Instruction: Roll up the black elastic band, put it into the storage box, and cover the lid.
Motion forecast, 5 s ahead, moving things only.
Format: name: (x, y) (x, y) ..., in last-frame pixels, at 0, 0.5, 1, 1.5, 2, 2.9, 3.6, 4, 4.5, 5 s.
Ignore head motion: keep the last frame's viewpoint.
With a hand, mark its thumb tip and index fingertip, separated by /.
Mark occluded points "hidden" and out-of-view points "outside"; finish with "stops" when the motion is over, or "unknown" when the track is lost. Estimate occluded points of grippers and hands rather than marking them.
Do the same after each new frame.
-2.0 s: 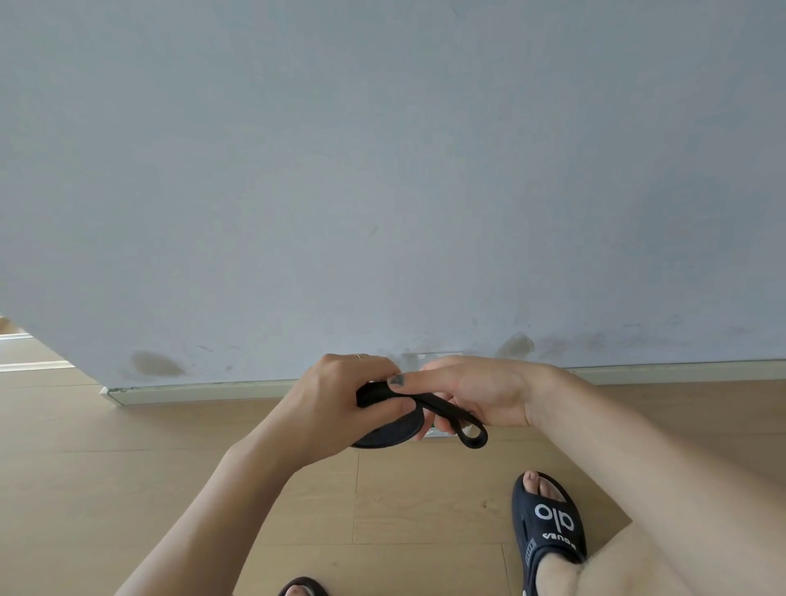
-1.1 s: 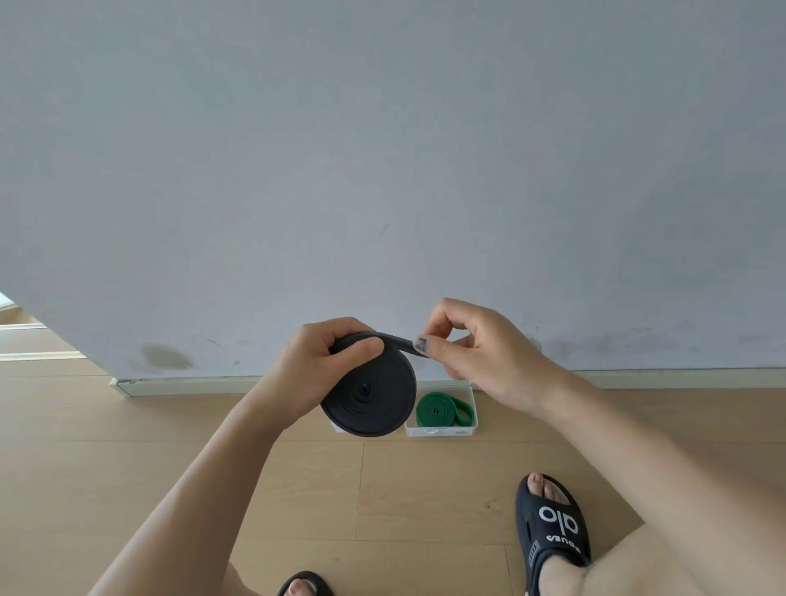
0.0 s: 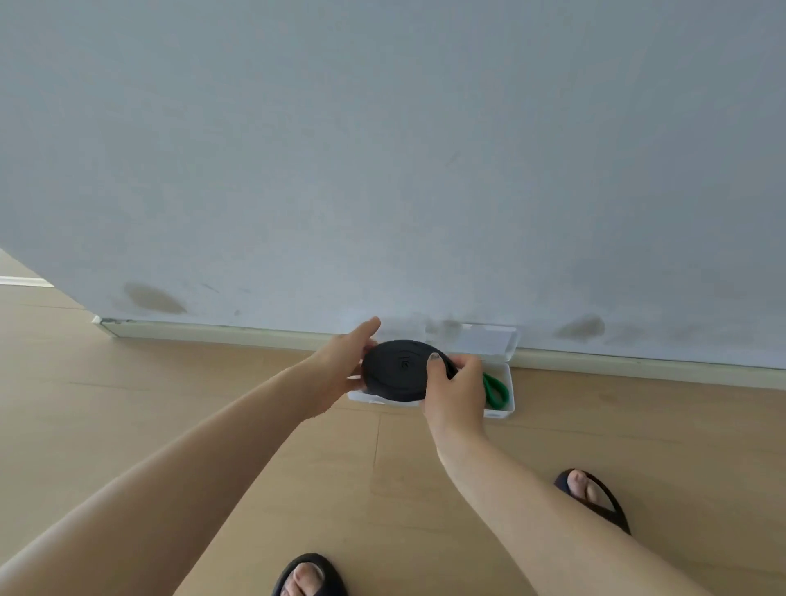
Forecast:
black elastic band: (403, 369) (386, 371) (386, 364) (385, 365) (387, 368) (385, 366) (380, 382) (380, 382) (376, 398) hidden
translucent storage box labeled 黑色: (383, 369) (383, 369) (383, 369) (383, 369) (383, 369) (383, 369) (392, 366) (389, 373) (379, 395) (380, 394)
left hand: (378, 321)/(384, 350) (380, 385)/(362, 371) (376, 378)/(371, 365) (380, 376)/(370, 366) (379, 380)/(378, 374) (379, 386)/(371, 382) (367, 393)/(363, 359) (370, 398)/(364, 363) (365, 401)/(369, 372) (371, 388)/(377, 366)
right hand: (435, 355)/(441, 360) (412, 369)/(415, 374) (396, 364)/(402, 364) (403, 374)/(405, 366) (402, 385)/(406, 367) (414, 387)/(411, 376) (432, 372)/(423, 359) (399, 395)/(396, 354) (389, 398)/(380, 364) (386, 388)/(378, 361)

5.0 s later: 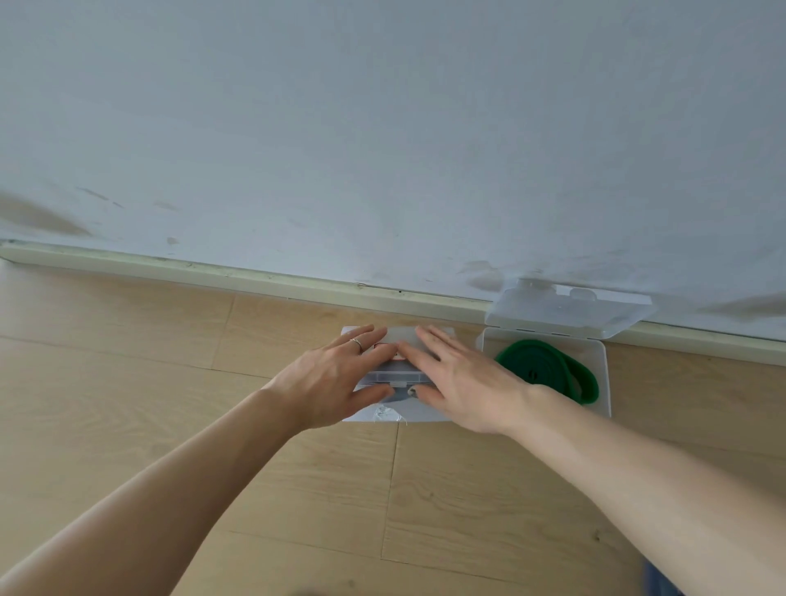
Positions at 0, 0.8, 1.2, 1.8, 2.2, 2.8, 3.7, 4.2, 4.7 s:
translucent storage box labeled 黑色: (398, 375) (391, 373) (392, 372) (394, 362) (400, 334) (374, 332) (374, 332) (393, 333) (398, 332)
left hand: (390, 383)/(398, 342) (379, 404)/(383, 344) (379, 385)/(388, 339) (376, 396)/(382, 343) (369, 369)/(374, 329) (516, 337)/(501, 274) (469, 417)/(486, 396) (389, 371)/(385, 294) (365, 384)/(360, 319)
right hand: (412, 381)/(400, 332) (406, 410)/(399, 339) (404, 408)/(398, 338) (418, 414)/(407, 347) (436, 374)/(405, 328) (597, 339)/(583, 295) (581, 447)/(552, 391) (461, 393)/(465, 321) (406, 371)/(404, 304)

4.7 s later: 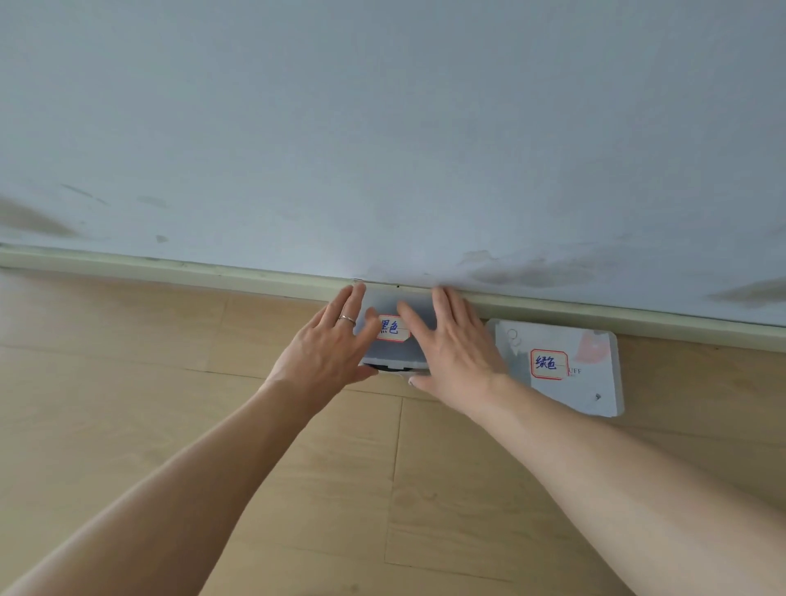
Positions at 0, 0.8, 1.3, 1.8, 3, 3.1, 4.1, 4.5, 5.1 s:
translucent storage box labeled 黑色: (398, 329) (401, 348) (402, 347) (402, 343) (399, 347) (399, 346) (403, 345) (404, 345) (406, 331)
left hand: (365, 382)/(358, 316) (391, 386)/(383, 326) (396, 382)/(395, 317) (392, 386)/(385, 313) (389, 395)/(391, 312) (387, 394)/(390, 315) (387, 378)/(389, 318) (393, 378)/(391, 314) (388, 363)/(392, 305)
right hand: (406, 368)/(403, 299) (413, 389)/(407, 311) (418, 377)/(410, 307) (414, 377)/(412, 310) (410, 384)/(413, 312) (414, 385)/(415, 314) (414, 374)/(412, 314) (418, 380)/(414, 317) (418, 357)/(418, 305)

